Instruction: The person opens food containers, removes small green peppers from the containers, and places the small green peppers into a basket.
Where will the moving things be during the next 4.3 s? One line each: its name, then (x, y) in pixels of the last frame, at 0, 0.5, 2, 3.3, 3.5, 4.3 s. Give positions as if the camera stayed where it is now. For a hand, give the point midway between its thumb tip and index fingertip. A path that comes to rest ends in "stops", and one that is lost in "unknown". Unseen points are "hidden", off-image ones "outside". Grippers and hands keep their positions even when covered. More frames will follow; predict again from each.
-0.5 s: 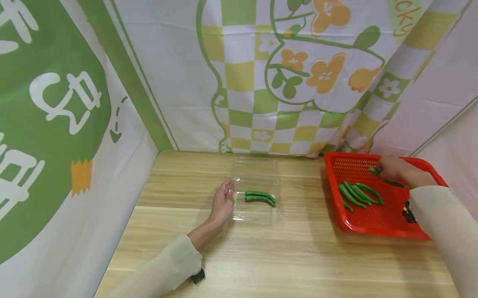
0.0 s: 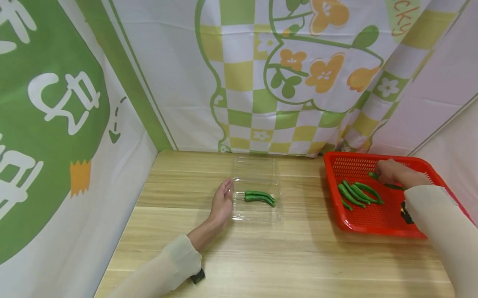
small green pepper: hidden (381, 185) (373, 193) stops

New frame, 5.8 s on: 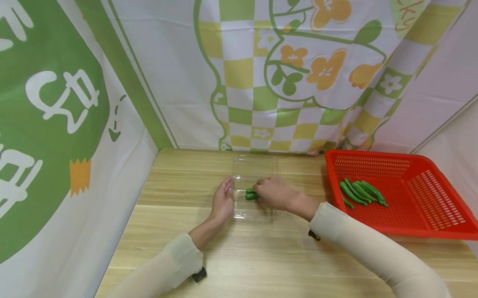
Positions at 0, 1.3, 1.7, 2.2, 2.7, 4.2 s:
small green pepper: (256, 196) (258, 198) (259, 198) (259, 195) (260, 193) (273, 183)
right hand: (253, 194) (247, 197) (248, 196) (249, 194) (250, 192) (260, 182)

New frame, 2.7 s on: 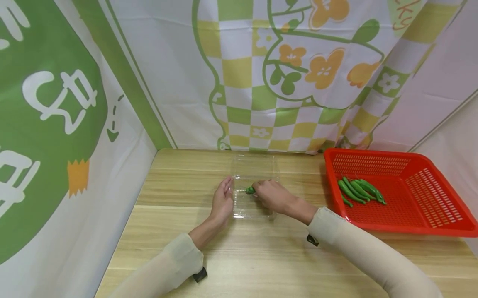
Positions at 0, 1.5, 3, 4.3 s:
small green pepper: (259, 193) (272, 182) (310, 166) (357, 154)
right hand: (249, 192) (259, 181) (297, 165) (340, 153)

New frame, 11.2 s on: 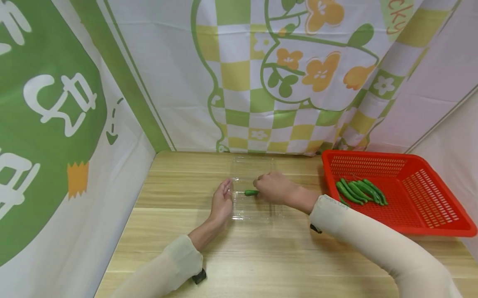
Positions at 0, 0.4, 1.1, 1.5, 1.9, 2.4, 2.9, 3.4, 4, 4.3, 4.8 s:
small green pepper: (257, 193) (258, 193) (258, 194) (257, 199) (257, 200) (257, 197) (257, 194) (259, 189) (262, 183) (266, 181) (277, 174)
right hand: (253, 192) (251, 193) (246, 193) (245, 195) (245, 198) (246, 196) (244, 193) (246, 188) (251, 183) (255, 181) (265, 173)

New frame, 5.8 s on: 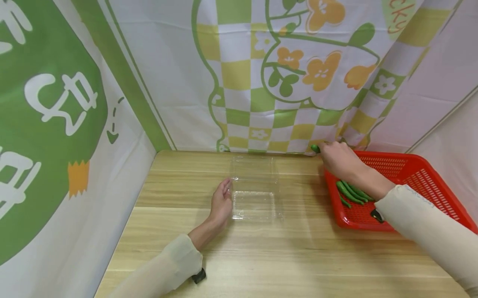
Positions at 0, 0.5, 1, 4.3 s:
small green pepper: (323, 153) (346, 149) (366, 150) (381, 191)
right hand: (314, 154) (336, 147) (354, 152) unknown

